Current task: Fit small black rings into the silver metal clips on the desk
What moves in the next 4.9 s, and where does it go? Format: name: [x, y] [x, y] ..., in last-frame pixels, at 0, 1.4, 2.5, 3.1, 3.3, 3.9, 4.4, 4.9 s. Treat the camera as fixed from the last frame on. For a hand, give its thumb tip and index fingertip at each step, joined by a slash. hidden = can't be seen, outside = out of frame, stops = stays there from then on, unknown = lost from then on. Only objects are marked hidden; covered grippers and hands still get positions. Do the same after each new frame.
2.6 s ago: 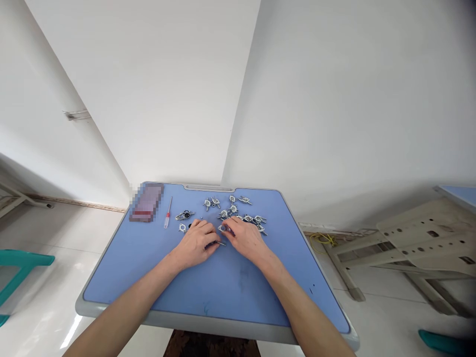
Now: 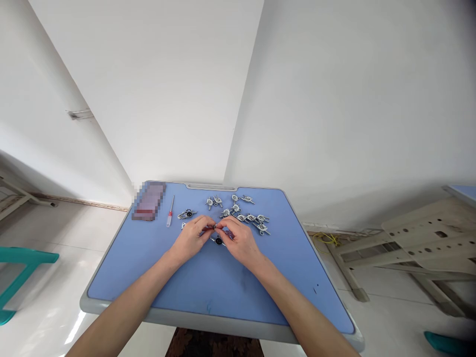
small thin metal screwdriver: hidden hidden hidden hidden hidden hidden [256, 220] [238, 235]
small round silver insert: [215, 226] [206, 218] hidden hidden hidden hidden hidden hidden
silver clip with pale round centre: hidden hidden hidden [254, 224] [254, 224] [254, 224] [254, 224] [228, 236]
left hand: [212, 228]/[217, 228] [207, 219]/[205, 216] [215, 227]/[220, 229] [209, 220]/[215, 220] [213, 224]/[218, 224] [213, 223]/[217, 218] [208, 221]/[212, 221] [218, 233]/[223, 224]
right hand: [220, 228]/[217, 230] [224, 228]/[220, 232] [231, 218]/[227, 219] [219, 224]/[217, 227] [221, 226]/[219, 227] [220, 224]/[216, 218] [250, 219]/[251, 225] [234, 239]/[232, 238]

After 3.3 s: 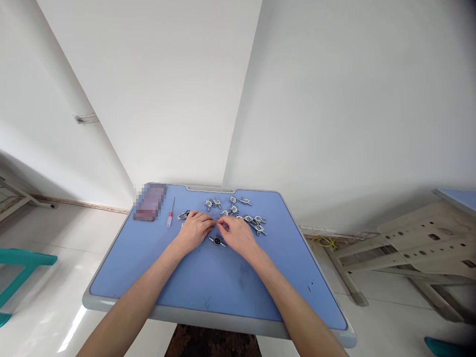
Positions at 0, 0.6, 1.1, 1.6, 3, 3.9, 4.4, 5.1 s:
small thin metal screwdriver: hidden hidden [253, 222] [236, 235] [242, 232] [229, 231] [227, 230] [225, 228]
silver clip with pale round centre: [251, 224] [251, 224] [251, 224] [226, 237] [224, 243] [219, 239] stops
left hand: [212, 225]/[217, 225] [212, 224]/[216, 219] [207, 223]/[211, 222] [217, 234]/[222, 225] [222, 246]/[225, 240] [223, 243]/[221, 239] stops
right hand: [219, 227]/[218, 228] [219, 225]/[215, 220] [248, 221]/[249, 226] [232, 239]/[230, 239] [237, 214]/[233, 223] [231, 225]/[225, 223] [229, 226]/[224, 224] [228, 223]/[221, 217]

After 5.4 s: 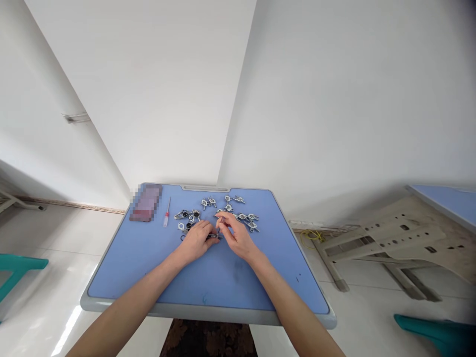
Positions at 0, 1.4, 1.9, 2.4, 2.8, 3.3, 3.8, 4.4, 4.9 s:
small thin metal screwdriver: [219, 225] hidden [235, 234] [219, 228] [226, 221] [221, 224] [220, 225] [219, 226] [221, 223]
left hand: [218, 238]/[214, 237] [207, 235]/[211, 237] [220, 238]/[220, 231] [217, 229]/[212, 239] [222, 242]/[215, 227] [218, 240]/[213, 234] stops
right hand: [221, 225]/[214, 217] [211, 230]/[205, 228] [236, 208]/[233, 209] [216, 219]/[219, 220] [225, 215]/[227, 206] [222, 219]/[223, 213] [219, 223]/[216, 217] [220, 221]/[217, 214] [225, 218]/[219, 206]

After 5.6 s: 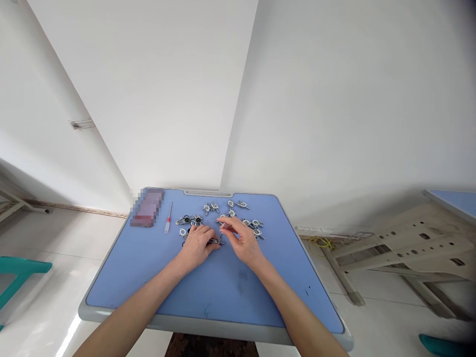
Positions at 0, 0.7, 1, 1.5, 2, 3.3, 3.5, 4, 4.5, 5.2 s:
right hand: [225, 229]/[216, 221] [229, 226]/[223, 215] [228, 228]/[221, 218] [228, 227]/[223, 216] [226, 229]/[223, 221] [227, 230]/[221, 217] [226, 229]/[220, 218] [221, 234]/[216, 224] stops

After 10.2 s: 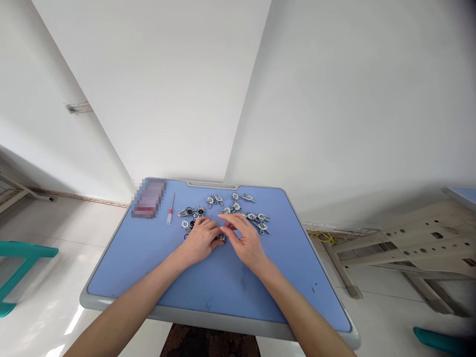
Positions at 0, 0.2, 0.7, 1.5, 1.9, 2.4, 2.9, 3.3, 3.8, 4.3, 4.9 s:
small thin metal screwdriver: [222, 225] [224, 224] [224, 225] [224, 224] [223, 224] [225, 224] [225, 224] [233, 223] hidden hidden hidden
left hand: [224, 239]/[223, 238] [223, 239]/[222, 238] [223, 238]/[222, 238] [223, 239]/[223, 236] [222, 238]/[221, 238] [221, 238]/[223, 233] [220, 237]/[221, 235] [218, 236]/[224, 231] [219, 234]/[221, 233] [219, 234]/[221, 232] [214, 231]/[217, 234]
right hand: [227, 226]/[219, 216] [228, 226]/[222, 213] [228, 226]/[222, 214] [229, 224]/[222, 210] [226, 227]/[221, 214] [228, 224]/[225, 211] [228, 225]/[224, 210] [235, 225]/[229, 222] [226, 231]/[223, 233] stops

